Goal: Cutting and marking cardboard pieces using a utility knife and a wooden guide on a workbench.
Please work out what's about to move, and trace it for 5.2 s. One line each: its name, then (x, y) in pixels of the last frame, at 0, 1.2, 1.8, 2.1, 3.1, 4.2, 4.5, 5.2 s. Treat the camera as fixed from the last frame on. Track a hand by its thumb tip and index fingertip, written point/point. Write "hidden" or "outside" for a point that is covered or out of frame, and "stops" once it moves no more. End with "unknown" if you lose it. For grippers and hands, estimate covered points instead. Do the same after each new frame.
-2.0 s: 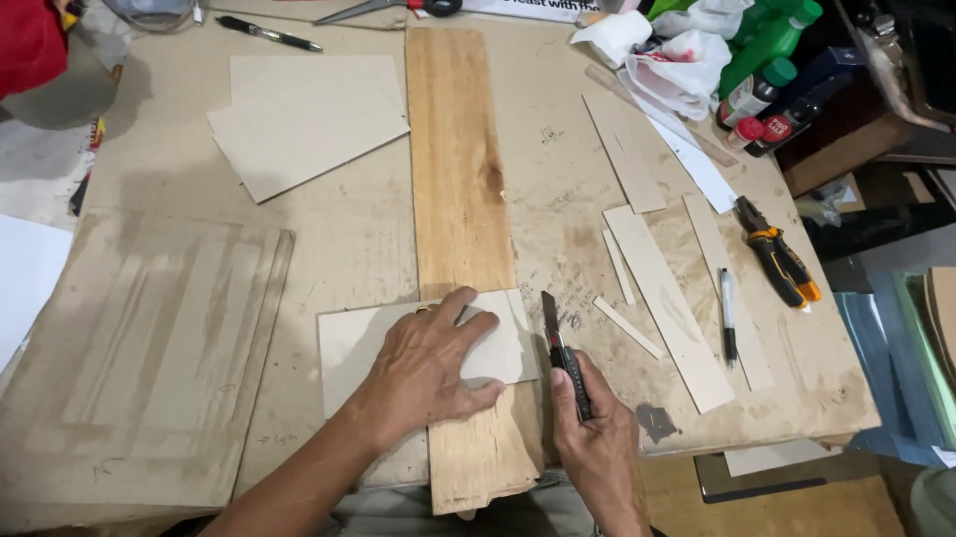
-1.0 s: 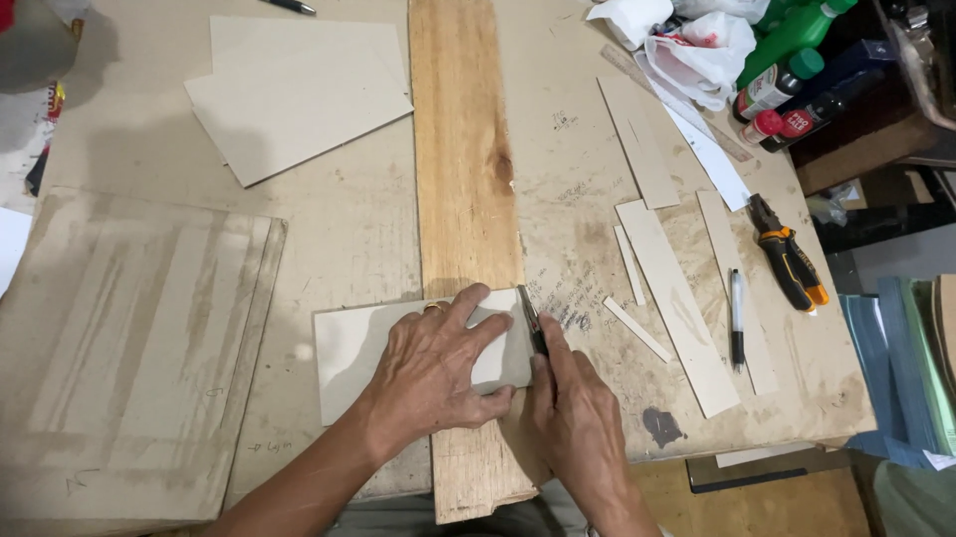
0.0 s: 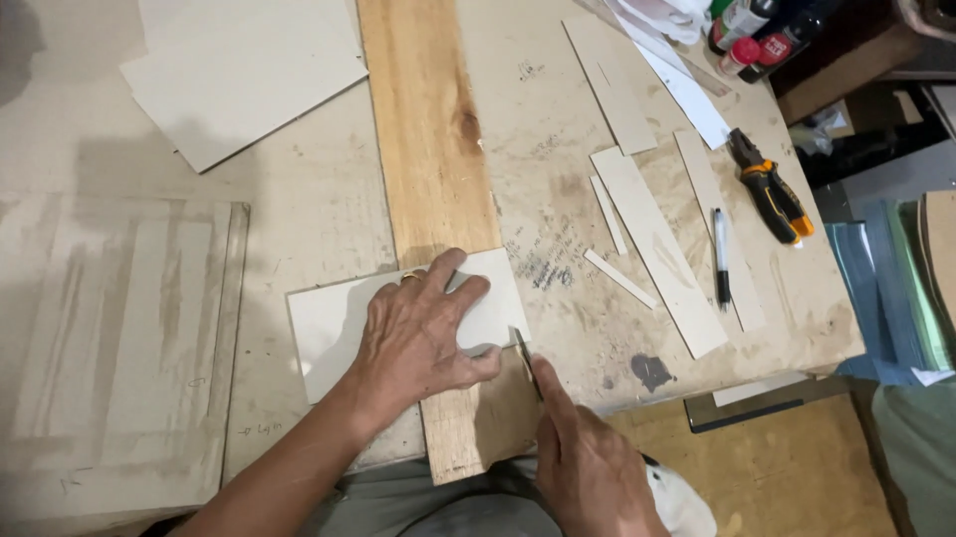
utility knife: (529, 367) (511, 291) (518, 325) (529, 379) (512, 292) (531, 385) (542, 400) (557, 344)
right hand: (548, 425)/(538, 362) (517, 329)/(523, 279) (530, 360)/(522, 304) (543, 437)/(534, 368) (519, 329)/(522, 274) (552, 444)/(543, 375) (549, 434)/(551, 379) (560, 379)/(560, 326)

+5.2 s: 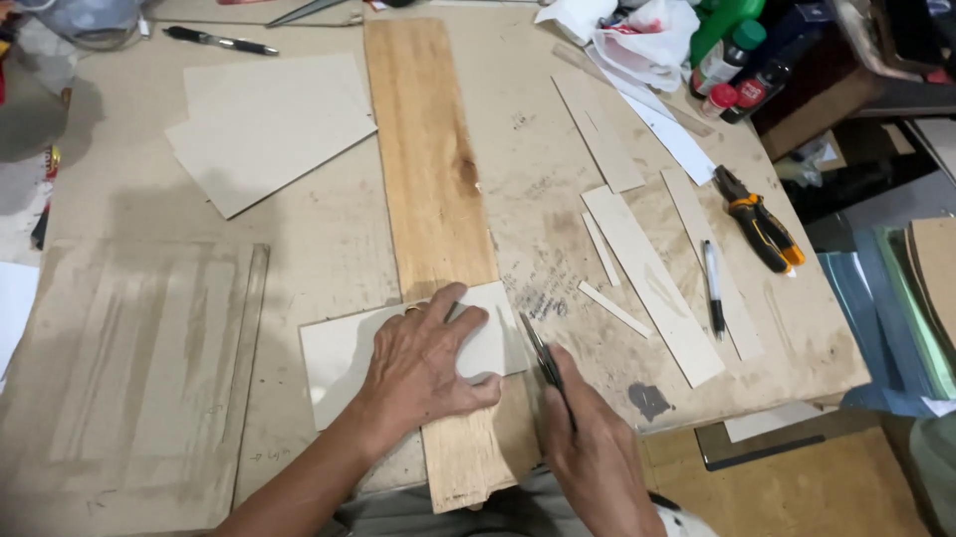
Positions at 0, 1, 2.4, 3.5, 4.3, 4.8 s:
utility knife: (548, 367) (503, 321) (508, 321) (530, 412) (504, 323) (508, 352)
right hand: (552, 401)/(551, 350) (511, 345)/(511, 301) (515, 356)/(515, 304) (543, 464)/(537, 405) (511, 357)/(511, 305) (519, 386)/(513, 339)

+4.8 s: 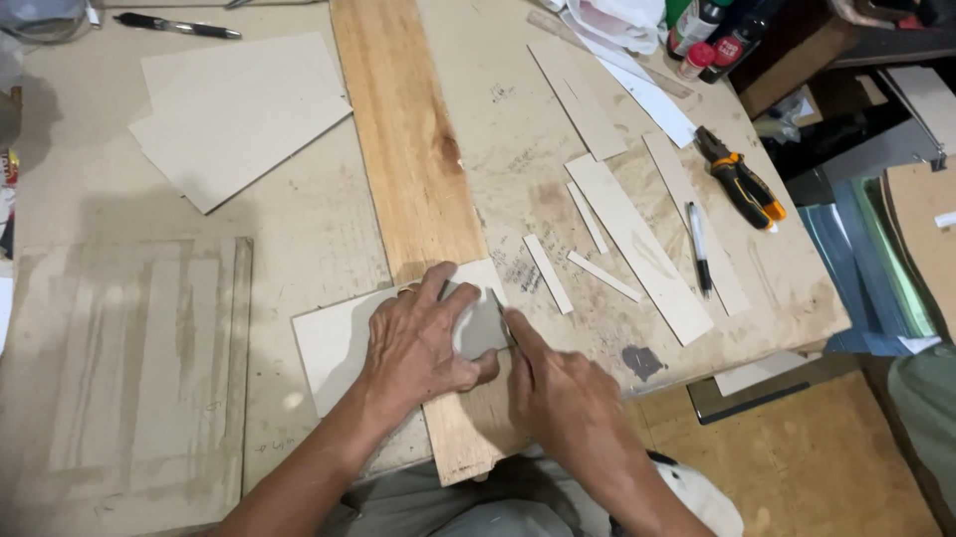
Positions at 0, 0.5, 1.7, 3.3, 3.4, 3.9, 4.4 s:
utility knife: (505, 327) (554, 411) (637, 310) (573, 278) stops
small rectangular cardboard piece: (400, 336) (400, 339) (408, 342) (261, 84) (267, 102) (240, 367) (225, 395)
white pen with black grip: (698, 249) (698, 249) (698, 249) (698, 249) (698, 249) (717, 234) (369, 309)
left hand: (495, 364)/(475, 299) (490, 365)/(472, 299) (449, 394)/(436, 285) (290, 106)/(231, 47) (269, 142)/(199, 94) (198, 413)/(159, 397) (7, 439)/outside
right hand: (519, 358)/(509, 313) (569, 445)/(556, 385) (637, 329)/(648, 286) (643, 273)/(631, 271) (697, 272)/(693, 259) (700, 267)/(693, 246) (335, 331)/(301, 316)

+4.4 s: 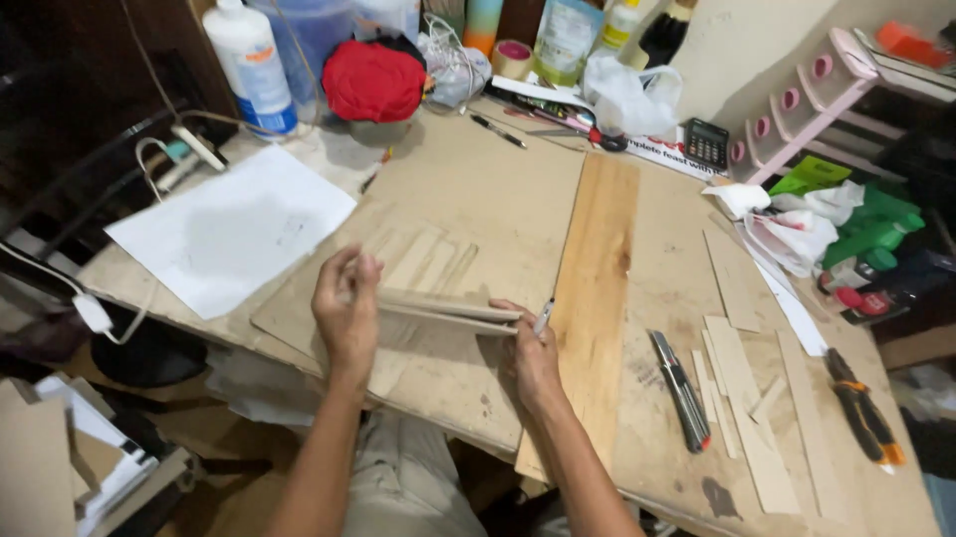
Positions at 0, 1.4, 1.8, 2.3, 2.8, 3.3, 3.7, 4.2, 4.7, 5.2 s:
small rectangular cardboard piece: (445, 312) (523, 338) (525, 343) (508, 375) stops
white pen with black grip: (541, 321) (610, 357) (613, 363) (681, 374) (564, 381) (542, 370) (545, 371) (557, 375) (567, 370) (562, 367)
left hand: (370, 257)/(360, 247) (476, 349)/(469, 334) (475, 342)/(488, 317) (467, 366)/(447, 342) (482, 430)/(480, 375) (472, 428)/(472, 371) (475, 428)/(473, 369) (477, 428)/(478, 369) stops
right hand: (517, 319)/(498, 300) (580, 358)/(582, 377) (579, 359)/(580, 383) (648, 347)/(613, 355) (521, 370)/(510, 367) (502, 368)/(498, 367) (509, 370)/(505, 370) (518, 370)/(514, 372) (535, 362)/(529, 363) (535, 362)/(529, 362)

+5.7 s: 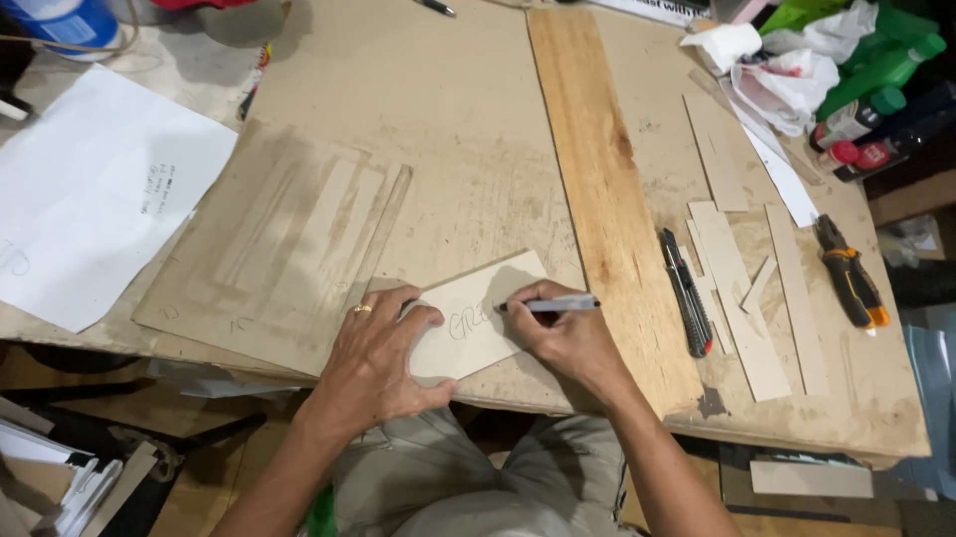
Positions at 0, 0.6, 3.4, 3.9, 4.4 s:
white pen with black grip: (551, 304) (567, 297) (624, 274) (838, 326) (851, 343)
left hand: (450, 390)/(436, 327) (450, 387)/(437, 326) (289, 297)/(280, 286) unknown
right hand: (514, 310)/(509, 307) (527, 301)/(521, 299) (623, 286)/(626, 291) (836, 340)/(840, 335) (775, 276)/(783, 248)

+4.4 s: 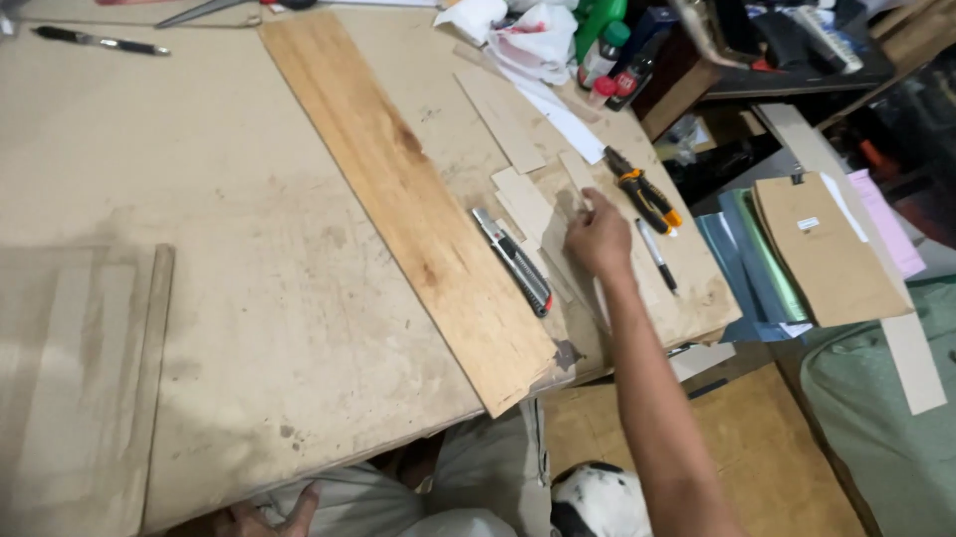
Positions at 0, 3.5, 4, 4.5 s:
thin cardboard offcut: hidden (544, 234) (627, 210) (550, 227)
right hand: (584, 218)/(584, 190) (539, 262)/(549, 236) (622, 213)/(609, 206) (559, 253)/(556, 233)

